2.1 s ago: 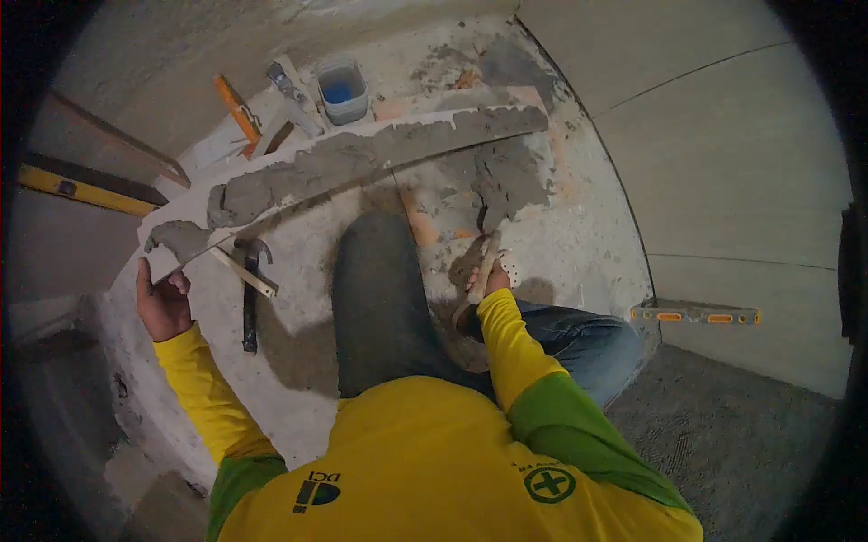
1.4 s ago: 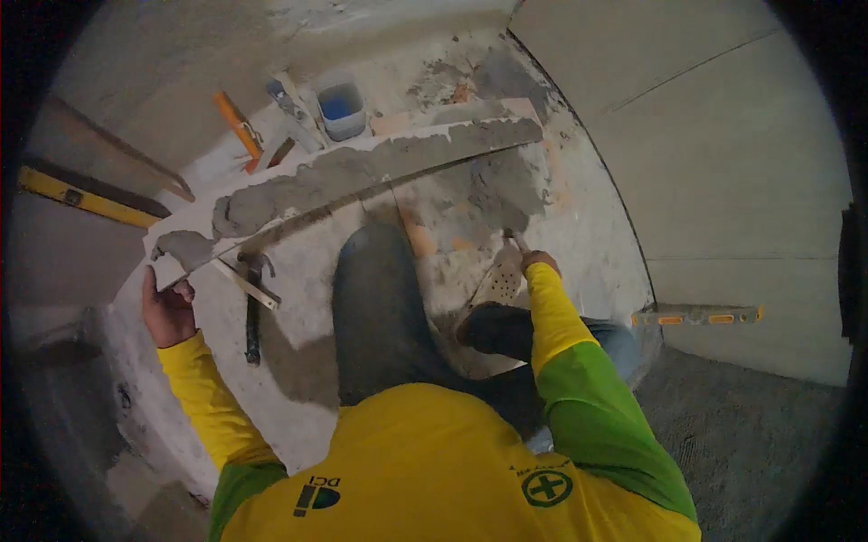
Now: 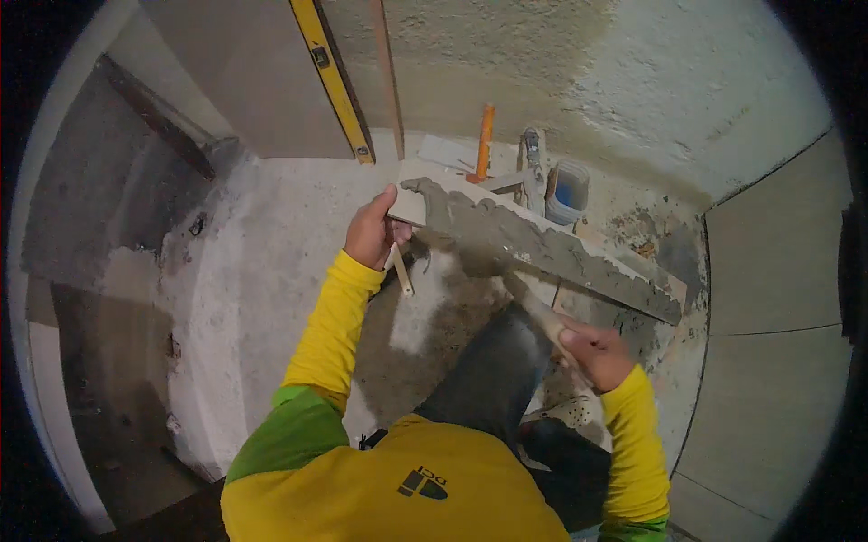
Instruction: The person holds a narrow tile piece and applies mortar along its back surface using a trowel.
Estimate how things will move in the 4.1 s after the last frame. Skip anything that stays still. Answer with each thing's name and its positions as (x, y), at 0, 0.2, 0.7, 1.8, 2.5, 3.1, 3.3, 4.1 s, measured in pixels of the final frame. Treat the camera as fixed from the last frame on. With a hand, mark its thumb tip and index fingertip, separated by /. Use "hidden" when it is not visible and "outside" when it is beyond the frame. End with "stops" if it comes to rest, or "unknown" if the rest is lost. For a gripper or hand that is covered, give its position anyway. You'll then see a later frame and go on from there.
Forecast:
long narrow mortar-coated tile: (545, 251) (546, 247) (539, 245) (535, 251) (535, 251) (528, 250) (524, 251) (538, 254)
wooden-handled trowel: (518, 289) (554, 305) (495, 285) (504, 232) (534, 232) (546, 250) (547, 263) (556, 331)
left hand: (389, 187)/(409, 203) (389, 190)/(409, 205) (391, 194)/(412, 210) (388, 202)/(412, 219) (386, 206)/(410, 223) (387, 209)/(407, 223) (387, 207)/(407, 222) (382, 205)/(405, 215)
right hand: (559, 338)/(555, 322) (605, 358)/(592, 354) (539, 350)/(496, 357) (576, 252)/(579, 261) (605, 251)/(605, 256) (611, 273)/(613, 298) (607, 282)/(612, 310) (564, 395)/(577, 372)

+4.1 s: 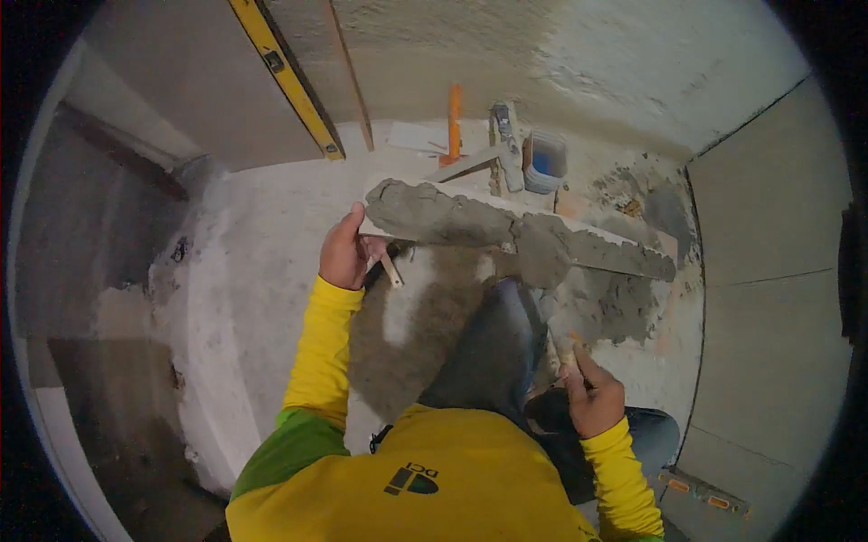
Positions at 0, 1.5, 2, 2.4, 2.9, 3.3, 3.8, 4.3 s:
long narrow mortar-coated tile: (522, 233) (527, 236) (531, 236) (534, 237) stops
wooden-handled trowel: (551, 309) (583, 286) (585, 285) (608, 281) (571, 284) (621, 294) (642, 286) (633, 315)
left hand: (356, 206)/(381, 212) (353, 210)/(377, 214) (350, 211)/(372, 214) (349, 210)/(370, 213) stops
right hand: (567, 373)/(577, 348) (620, 334)/(604, 347) (630, 321)/(626, 331) (642, 311)/(631, 332) (608, 322)/(592, 343) (646, 328)/(649, 340) (662, 309)/(663, 324) (657, 347)/(641, 360)

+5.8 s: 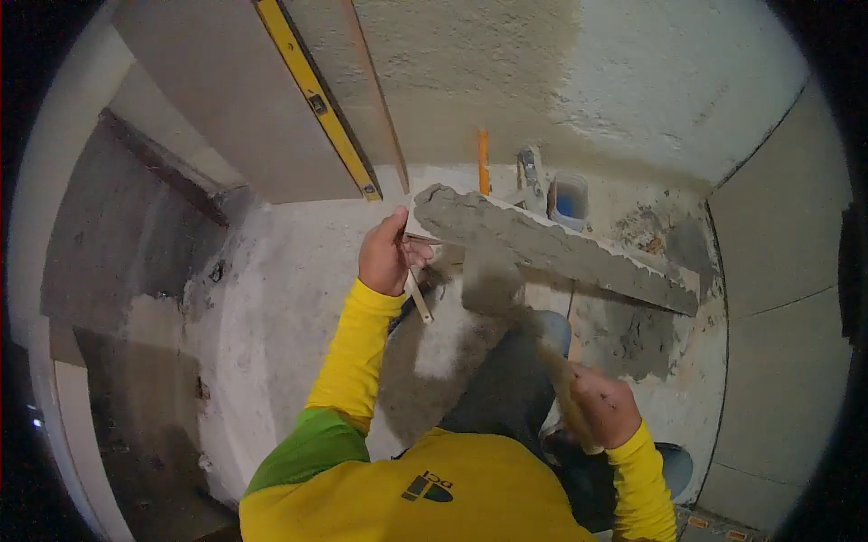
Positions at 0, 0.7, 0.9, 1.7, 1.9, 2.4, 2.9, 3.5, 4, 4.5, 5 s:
long narrow mortar-coated tile: (559, 249) (554, 245) (549, 234) (582, 254) (588, 258) (592, 261) (587, 264) (586, 267) (571, 267) (579, 270) (585, 271)
wooden-handled trowel: (532, 328) (549, 256) (527, 237) (740, 317) (697, 338) (674, 363) (688, 329) (682, 328) (705, 316) (719, 336) (704, 343)
left hand: (397, 209)/(419, 217) (398, 217)/(422, 229) (401, 220)/(422, 233) (385, 209)/(410, 221) (377, 212)/(407, 213) (366, 211)/(395, 208) (360, 221)/(388, 212) (358, 221)/(384, 213) (337, 220)/(360, 215) (341, 219)/(365, 219) (348, 212)/(371, 215)
right hand: (580, 386)/(566, 370) (631, 313)/(627, 285) (616, 265)/(606, 235) (742, 361)/(736, 361) (708, 373)/(700, 375) (690, 392)/(679, 395) (709, 344)/(697, 360) (703, 352)/(690, 362) (710, 341)/(711, 324) (713, 366)/(718, 359) (708, 365)/(699, 364)

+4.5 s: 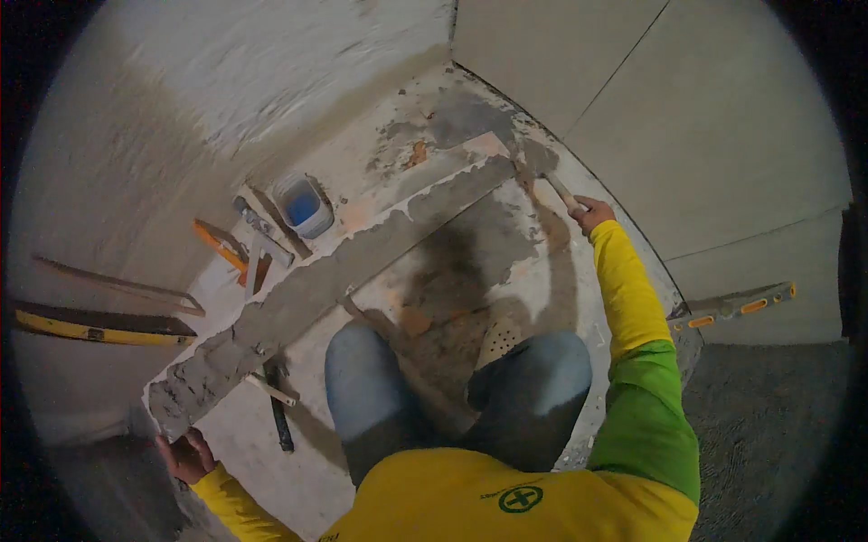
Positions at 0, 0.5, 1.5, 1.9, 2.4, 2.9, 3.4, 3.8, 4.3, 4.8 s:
long narrow mortar-coated tile: (342, 268) (349, 262) (348, 262) (321, 271) (290, 241) (298, 231) (296, 124) outside hidden hidden
wooden-handled trowel: (553, 179) (546, 194) (524, 190) (545, 227) (515, 253) (532, 265) (507, 279) (543, 284) hidden hidden
left hand: (158, 436)/(167, 419) (152, 436)/(162, 421) (157, 436)/(169, 423) (139, 439)/(148, 418) (93, 441)/(104, 428) (91, 416)/(92, 371) unknown
right hand: (572, 211)/(572, 199) (569, 208)/(559, 216) (556, 201)/(550, 215) (574, 250)/(563, 259) (537, 286)/(526, 278) (544, 289)/(535, 285) (512, 295)/(513, 286) (571, 310)/(572, 305) outside unknown

